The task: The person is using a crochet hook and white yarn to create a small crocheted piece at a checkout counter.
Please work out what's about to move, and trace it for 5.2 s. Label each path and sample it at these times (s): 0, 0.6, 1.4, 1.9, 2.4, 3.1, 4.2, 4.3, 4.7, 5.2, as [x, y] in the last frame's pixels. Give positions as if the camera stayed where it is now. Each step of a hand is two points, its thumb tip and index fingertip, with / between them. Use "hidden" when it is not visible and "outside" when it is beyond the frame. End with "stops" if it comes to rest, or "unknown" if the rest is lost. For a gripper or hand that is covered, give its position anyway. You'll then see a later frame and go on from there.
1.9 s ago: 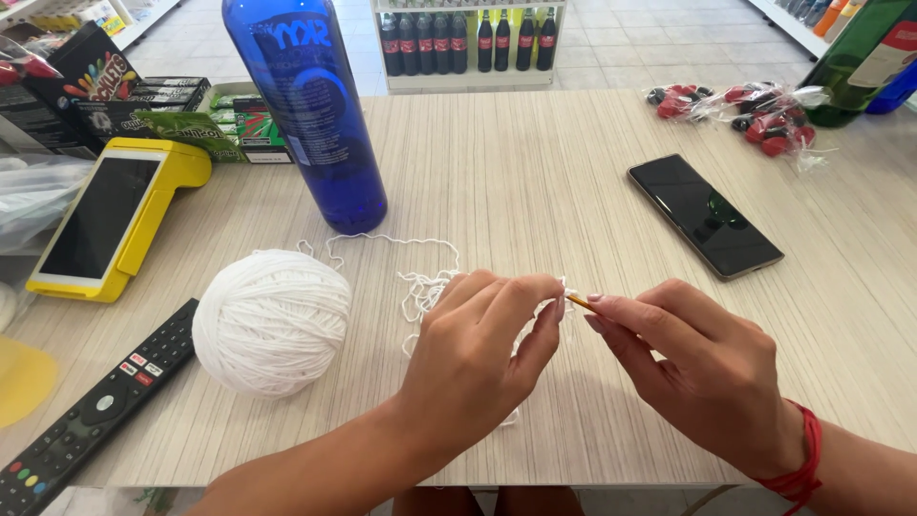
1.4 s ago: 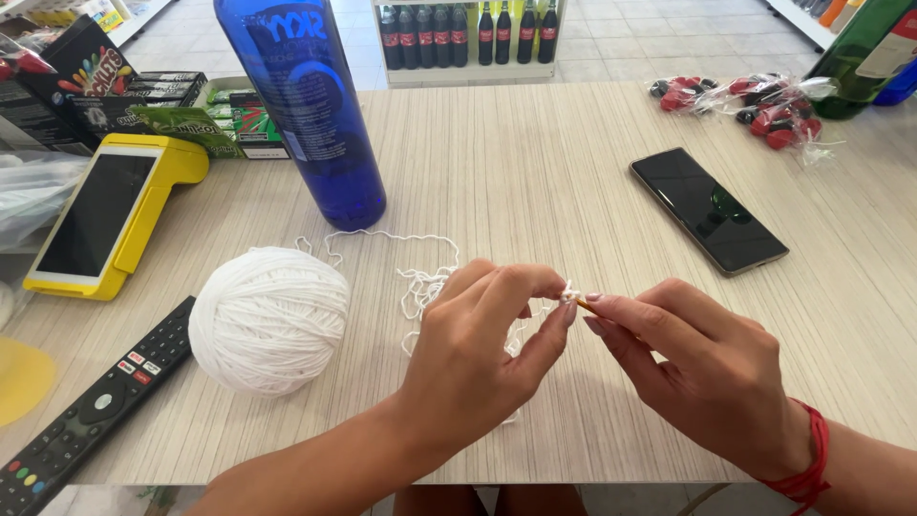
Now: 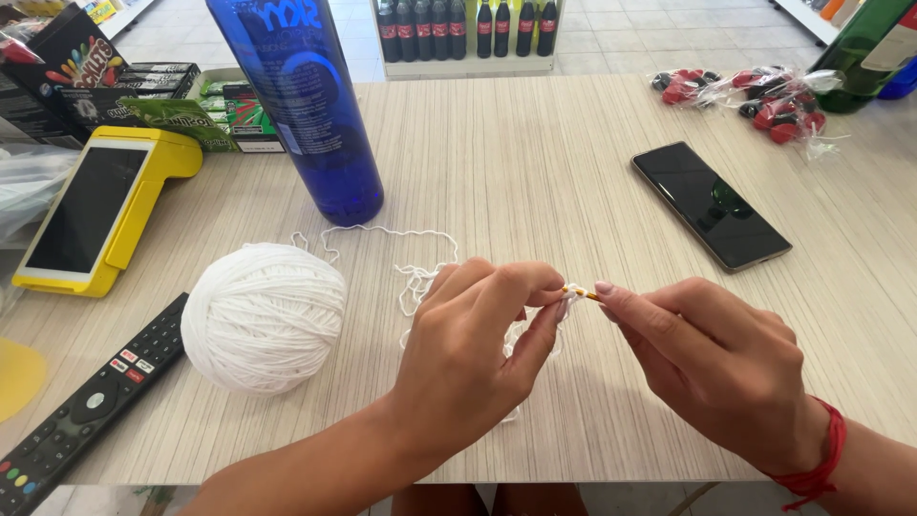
gold crochet hook: [592, 295] [595, 296] [604, 318] [608, 321] [608, 323] [602, 315] [610, 312] [611, 313] [601, 325] [602, 330]
small white crocheted piece: [570, 295] [568, 298] [576, 324] [589, 328] [585, 324] [575, 318] [574, 322] [575, 323] [573, 328] [574, 331]
left hand: [558, 302]/[550, 295] [556, 304]/[551, 284] [565, 321]/[557, 291] [577, 323]/[579, 297] [579, 329]/[580, 294] [594, 334]/[584, 308] [591, 336]/[580, 313] [592, 337]/[581, 314] [593, 344]/[582, 321] [596, 350]/[586, 324]
right hand: [607, 300]/[604, 290] [644, 301]/[611, 288] [633, 314]/[616, 314] [627, 325]/[604, 306] [624, 338]/[605, 308] [616, 326]/[615, 311] [659, 298]/[634, 307] [660, 298]/[635, 306] [616, 337]/[613, 321] [621, 341]/[619, 327]

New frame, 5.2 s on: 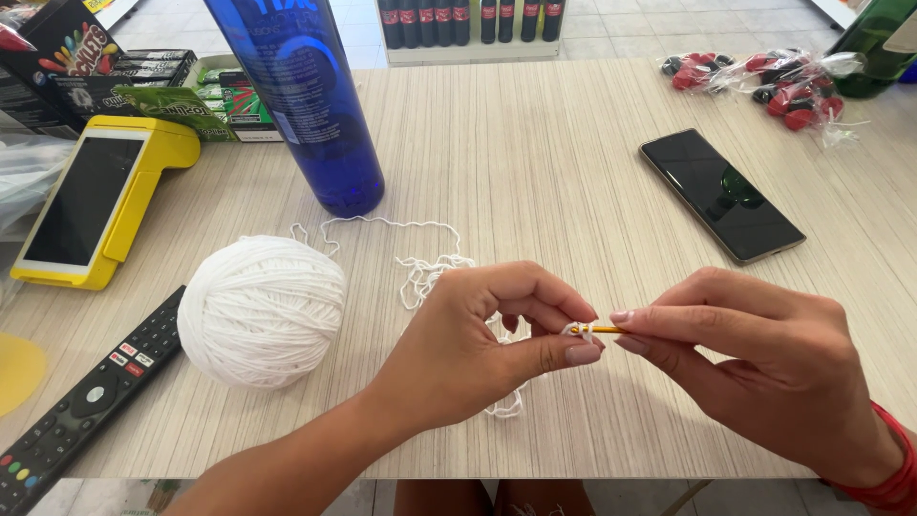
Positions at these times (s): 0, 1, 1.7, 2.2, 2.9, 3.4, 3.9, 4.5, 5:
gold crochet hook: [608, 330] [612, 335] [610, 341] [615, 333] [621, 328] [628, 333] [623, 343] [623, 343] [612, 340]
small white crocheted piece: [577, 331] [579, 344] [578, 345] [582, 333] [586, 336] [591, 347] [593, 355] [594, 346] [589, 341]
left hand: [600, 352]/[590, 324] [600, 371]/[587, 340] [601, 370]/[582, 343] [594, 346]/[592, 338] [593, 350]/[593, 348] [589, 360]/[595, 358] [588, 364]/[597, 363] [587, 352]/[596, 353] [602, 363]/[604, 322]
right hand: [627, 341]/[625, 327] [638, 327]/[630, 321] [628, 343]/[624, 332] [631, 348]/[633, 329] [648, 320]/[642, 312] [703, 315]/[647, 315] [647, 331]/[637, 328] [645, 344]/[630, 349] [639, 349]/[610, 348]

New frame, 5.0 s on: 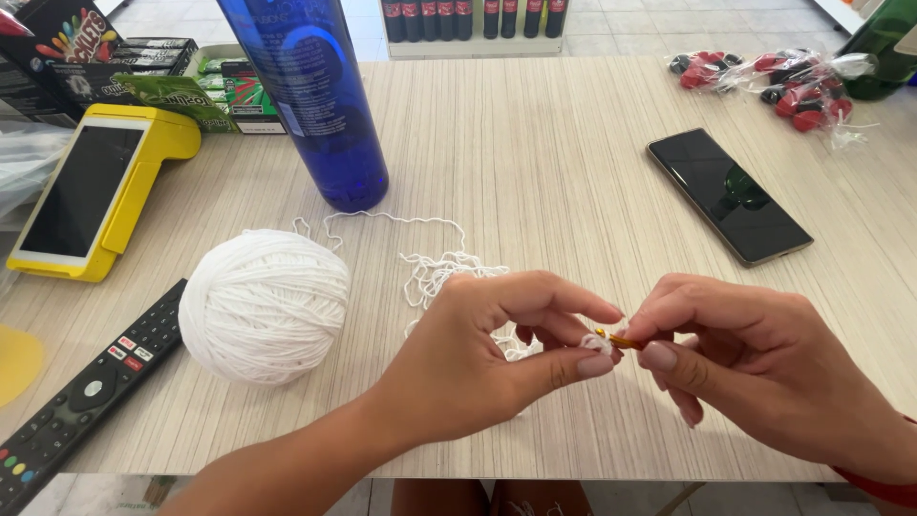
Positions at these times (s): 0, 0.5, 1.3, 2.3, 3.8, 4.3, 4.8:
gold crochet hook: [620, 341] [603, 337] [627, 337] [607, 343] [623, 327] [626, 320] [630, 317]
small white crocheted piece: [598, 343] [601, 351] [623, 355] [610, 359] [609, 325] stops
left hand: [612, 365]/[615, 324] [622, 386]/[614, 304] [596, 341]/[592, 340] [574, 315]/[581, 314] [614, 341]/[603, 340] [608, 335]/[599, 342] [605, 336]/[600, 338]
right hand: [647, 351]/[618, 349] [618, 356]/[606, 357] [638, 358]/[638, 376] [616, 356]/[631, 385] [632, 340]/[634, 332] [628, 325]/[639, 321] [638, 320]/[646, 311]

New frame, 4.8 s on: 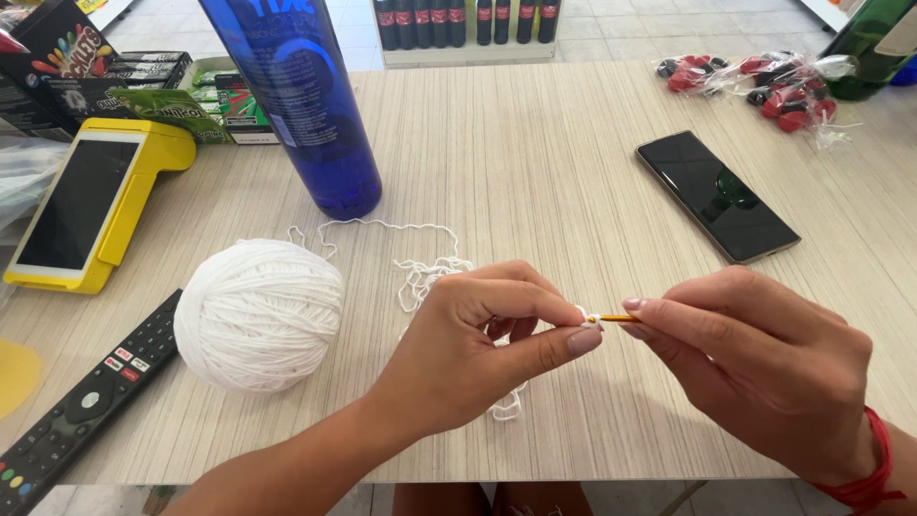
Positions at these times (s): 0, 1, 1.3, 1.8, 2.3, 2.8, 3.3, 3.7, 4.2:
gold crochet hook: [618, 318] [615, 336] [598, 332] [598, 324] [600, 305] [604, 310] [610, 324] [610, 317] [611, 313]
small white crocheted piece: [592, 321] [590, 344] [592, 340] [591, 325] [594, 315] [594, 319] stops
left hand: [593, 337]/[588, 339] [589, 345]/[584, 352] [591, 342]/[587, 347] [588, 337]/[585, 321] [583, 311]/[579, 278] [611, 347]/[595, 307] [599, 335]/[591, 332] stops
right hand: [626, 321]/[633, 312] [632, 342]/[629, 334] [632, 349]/[602, 325] [624, 338]/[604, 322] [620, 322]/[602, 315] [627, 331]/[616, 316] [618, 341]/[617, 325] [621, 328]/[629, 315] [624, 322]/[637, 310]

